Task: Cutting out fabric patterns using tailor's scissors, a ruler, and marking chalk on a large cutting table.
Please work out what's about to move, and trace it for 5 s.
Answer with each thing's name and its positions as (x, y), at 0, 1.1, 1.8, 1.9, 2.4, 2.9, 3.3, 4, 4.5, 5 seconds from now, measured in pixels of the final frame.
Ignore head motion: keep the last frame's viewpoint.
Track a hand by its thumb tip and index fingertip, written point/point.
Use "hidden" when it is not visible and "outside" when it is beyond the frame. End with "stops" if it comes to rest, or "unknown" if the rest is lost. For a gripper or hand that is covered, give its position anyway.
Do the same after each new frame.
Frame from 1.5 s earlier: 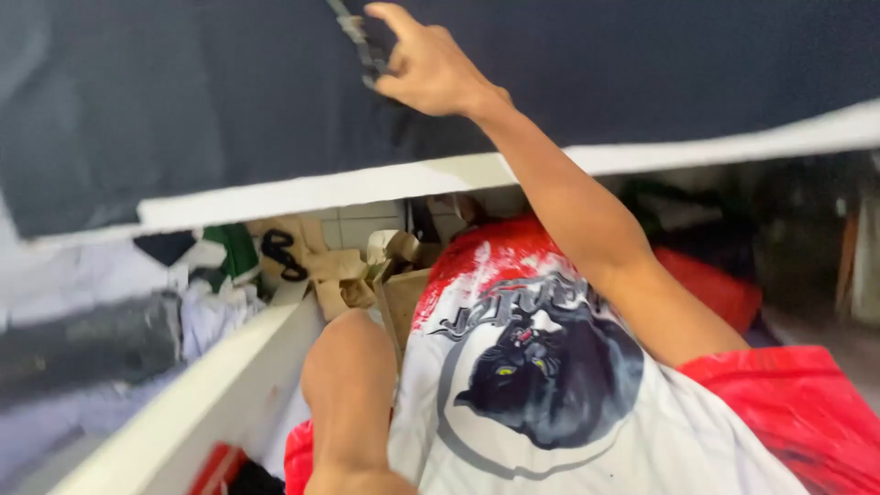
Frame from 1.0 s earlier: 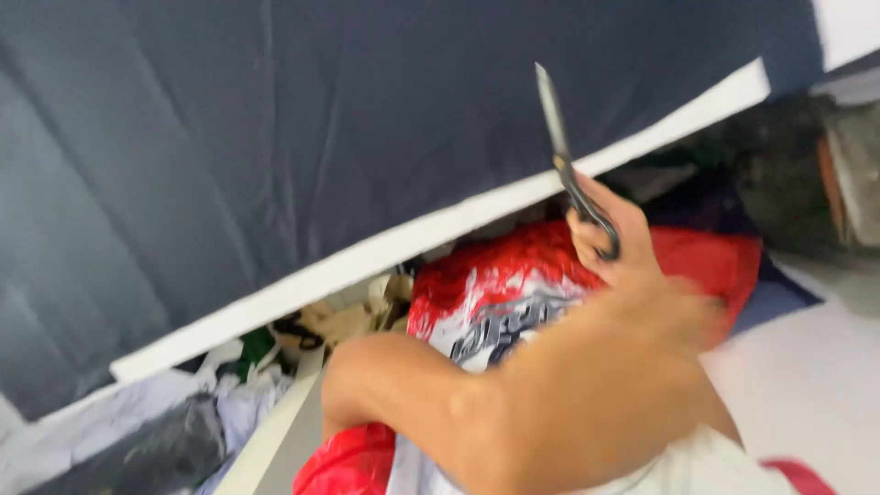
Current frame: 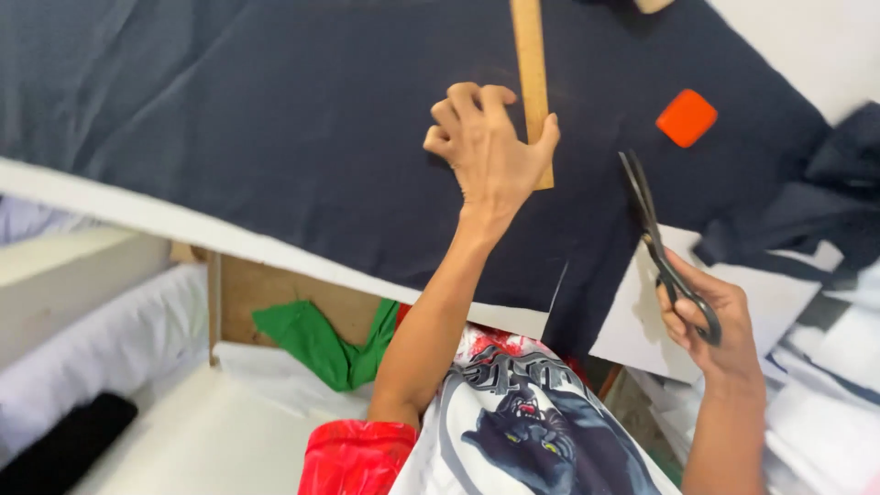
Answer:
black tailor's scissors: (656, 247) (674, 225) (670, 218) (658, 244) (602, 242) (597, 224) (603, 197) (598, 193) (658, 188) (707, 156)
left hand: (544, 122)/(500, 106) (360, 137)/(358, 130) (590, 268)/(605, 242) (579, 272)/(599, 253) (520, 253)/(532, 236) (521, 257)/(534, 238) (519, 258)/(535, 238) (518, 258)/(535, 239) (517, 252)/(536, 238) (525, 255)/(532, 237)
right hand: (675, 302)/(661, 249) (714, 283)/(692, 233) (710, 278)/(688, 230) (681, 311)/(670, 258) (595, 300)/(604, 261) (578, 286)/(595, 248) (578, 248)/(598, 212) (564, 243)/(595, 209) (688, 236)/(677, 192) (764, 209)/(729, 154)

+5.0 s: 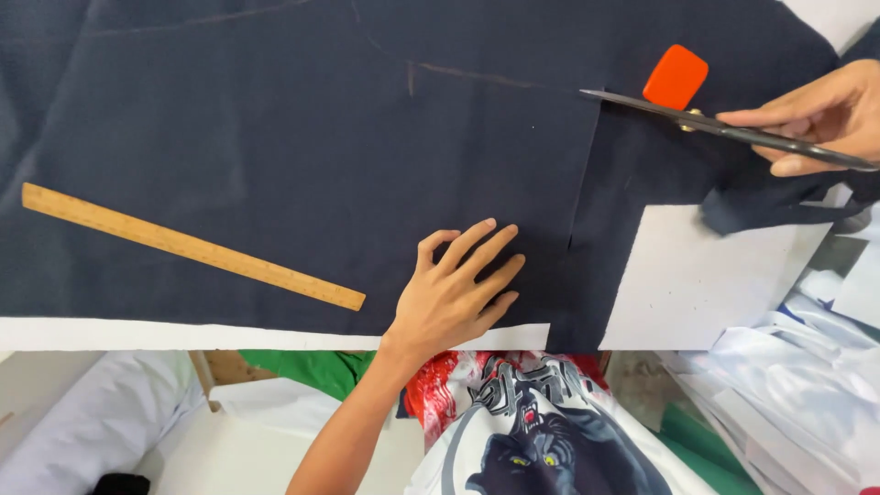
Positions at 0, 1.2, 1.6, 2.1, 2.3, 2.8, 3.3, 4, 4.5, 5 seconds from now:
black tailor's scissors: (696, 121) (671, 114) (653, 106) (629, 101) (619, 100) (582, 94) (553, 91) hidden hidden (536, 91)
left hand: (513, 283)/(517, 263) (510, 283)/(515, 264) (511, 285)/(516, 264) (511, 285)/(517, 263) (512, 286)/(516, 264) (510, 289)/(515, 265) (511, 289)/(516, 265) (511, 284)/(516, 264) (505, 274)/(517, 250) (375, 191)/(349, 112)
right hand: (770, 175)/(721, 115) (754, 165)/(690, 106) (741, 159)/(673, 98) (713, 157)/(649, 95) (701, 155)/(636, 92) (664, 157)/(600, 89) (630, 150)/(577, 80) unknown

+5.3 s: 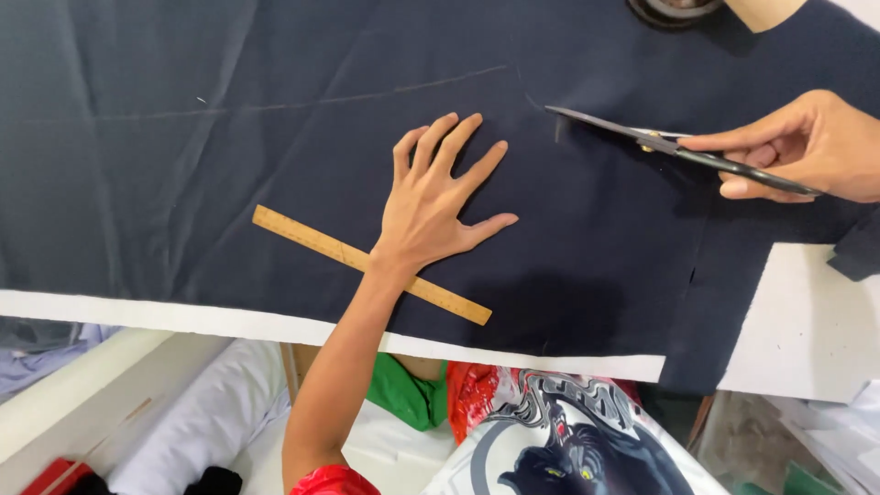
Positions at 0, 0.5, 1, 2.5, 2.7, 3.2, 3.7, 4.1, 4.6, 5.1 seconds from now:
black tailor's scissors: (656, 143) (658, 134) (657, 142) (624, 177) (612, 180) (592, 191) (576, 194) (567, 180) (555, 170) (552, 166)
right hand: (721, 196)/(681, 143) (725, 190)/(685, 130) (717, 200)/(684, 136) (656, 251)/(650, 184) (641, 256)/(639, 189) (602, 268)/(611, 204) (575, 267)/(590, 209) (562, 251)/(578, 194) (549, 240)/(568, 186) (545, 237)/(564, 184)

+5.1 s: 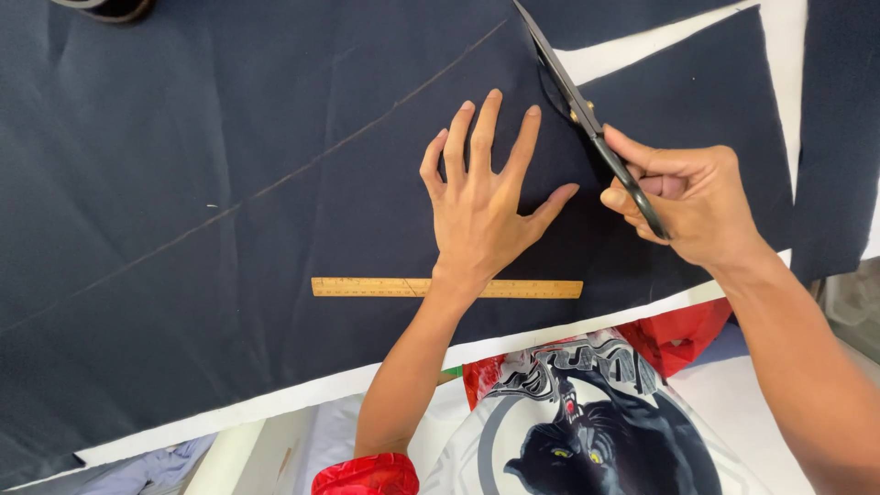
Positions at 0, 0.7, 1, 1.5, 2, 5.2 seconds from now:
black tailor's scissors: (586, 117) (594, 114) (595, 109) (600, 104) (658, 42) outside
right hand: (608, 198)/(606, 131) (611, 188)/(607, 126) (613, 189)/(609, 127) (632, 178)/(621, 115) (755, 82)/(689, 32) outside

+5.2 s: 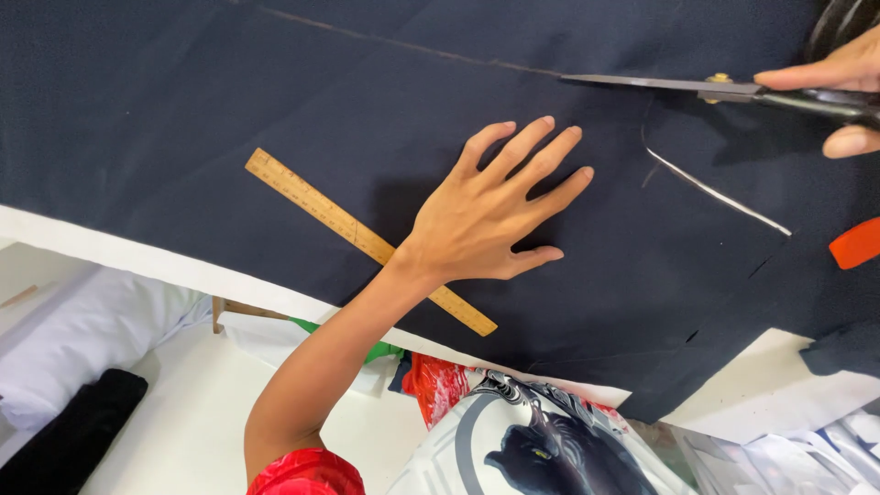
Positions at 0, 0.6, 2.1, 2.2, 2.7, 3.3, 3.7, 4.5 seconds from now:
black tailor's scissors: (720, 89) (691, 88) (578, 82) (577, 79) (532, 79) (485, 69) (446, 48) (348, 23)
left hand: (557, 249)/(586, 173) (559, 250)/(584, 174) (552, 252)/(566, 174) (551, 252)/(565, 174) (546, 252)/(556, 178) stops
right hand: (821, 151)/(766, 81) (785, 154)/(726, 81) (654, 156)/(605, 74) (652, 155)/(605, 70) (605, 158)/(559, 71) (555, 142)/(510, 60) (514, 121)/(474, 41) (412, 104)/(370, 18)

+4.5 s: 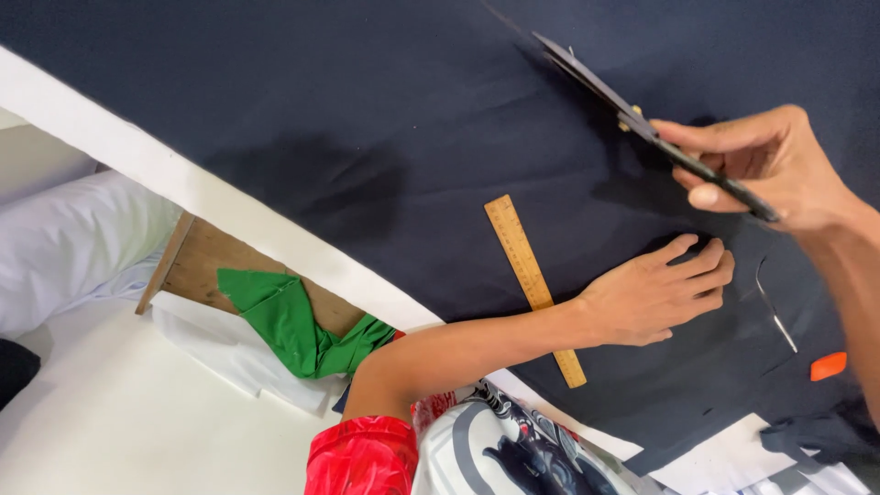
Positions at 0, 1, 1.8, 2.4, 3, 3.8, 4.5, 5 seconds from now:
black tailor's scissors: (637, 122) (569, 61) (542, 25) (868, 360) (688, 442) (504, 398) (525, 185) (556, 73)
left hand: (673, 317)/(712, 278) (677, 316)/(711, 279) (677, 316)/(711, 280) (643, 402)/(682, 383) outside outside (164, 278)/(190, 289) outside
right hand: (679, 205)/(655, 126) (618, 144)/(595, 69) (601, 117)/(574, 39) (776, 429)/(851, 350) (651, 483)/(695, 441) (479, 449)/(517, 398) (497, 262)/(545, 195) (582, 162)/(582, 90)

